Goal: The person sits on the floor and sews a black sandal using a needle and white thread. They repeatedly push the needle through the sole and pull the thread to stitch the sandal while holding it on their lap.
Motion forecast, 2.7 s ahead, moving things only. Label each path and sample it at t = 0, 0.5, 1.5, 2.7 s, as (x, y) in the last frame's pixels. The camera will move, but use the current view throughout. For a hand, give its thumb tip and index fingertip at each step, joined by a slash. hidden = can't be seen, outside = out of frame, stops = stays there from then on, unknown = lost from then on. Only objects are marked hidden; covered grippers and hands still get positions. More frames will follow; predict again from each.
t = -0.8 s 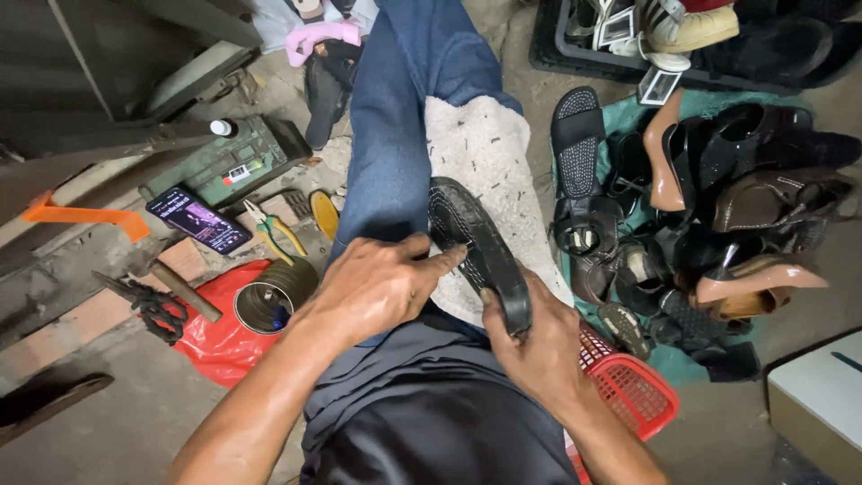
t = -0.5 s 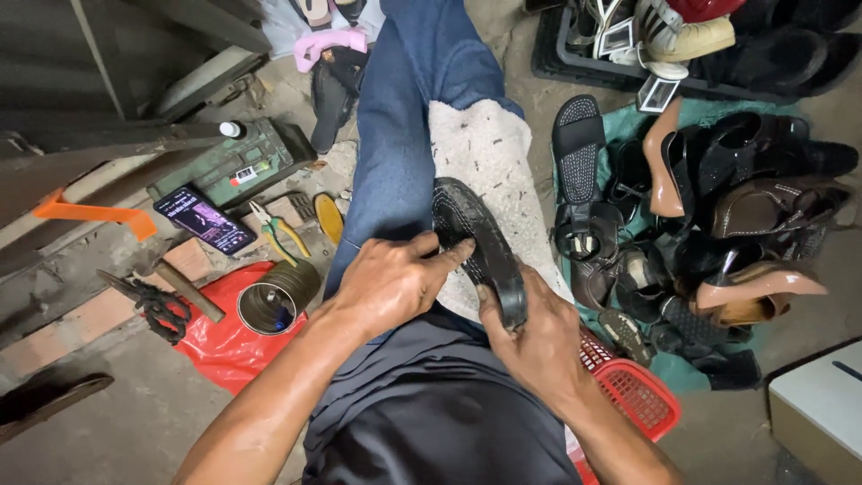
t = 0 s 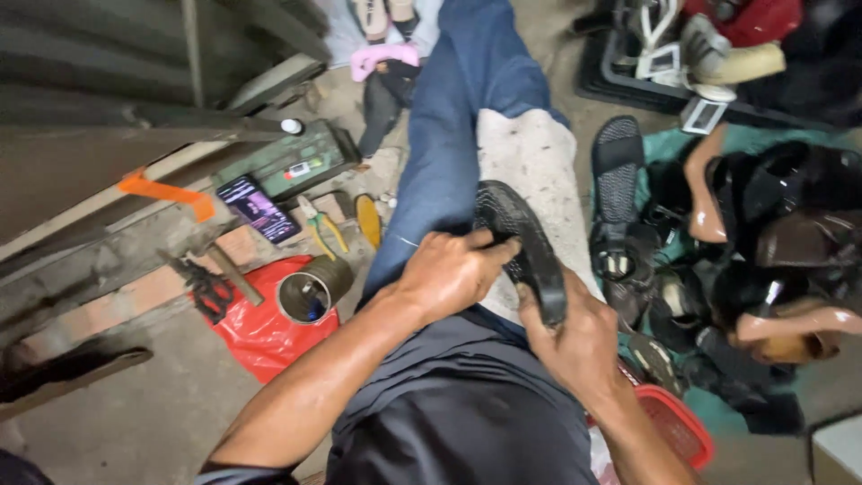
black sandal: (524, 249) (492, 255) (488, 256) (502, 249)
needle with white thread: (411, 242) (440, 246) (510, 254) (461, 257)
left hand: (483, 267)/(515, 239) (447, 266)/(464, 259) (476, 269)/(449, 263) (470, 280)/(476, 283)
right hand: (525, 293)/(540, 264) (609, 253)/(622, 233) (529, 271)/(528, 227) (496, 316)/(536, 238)

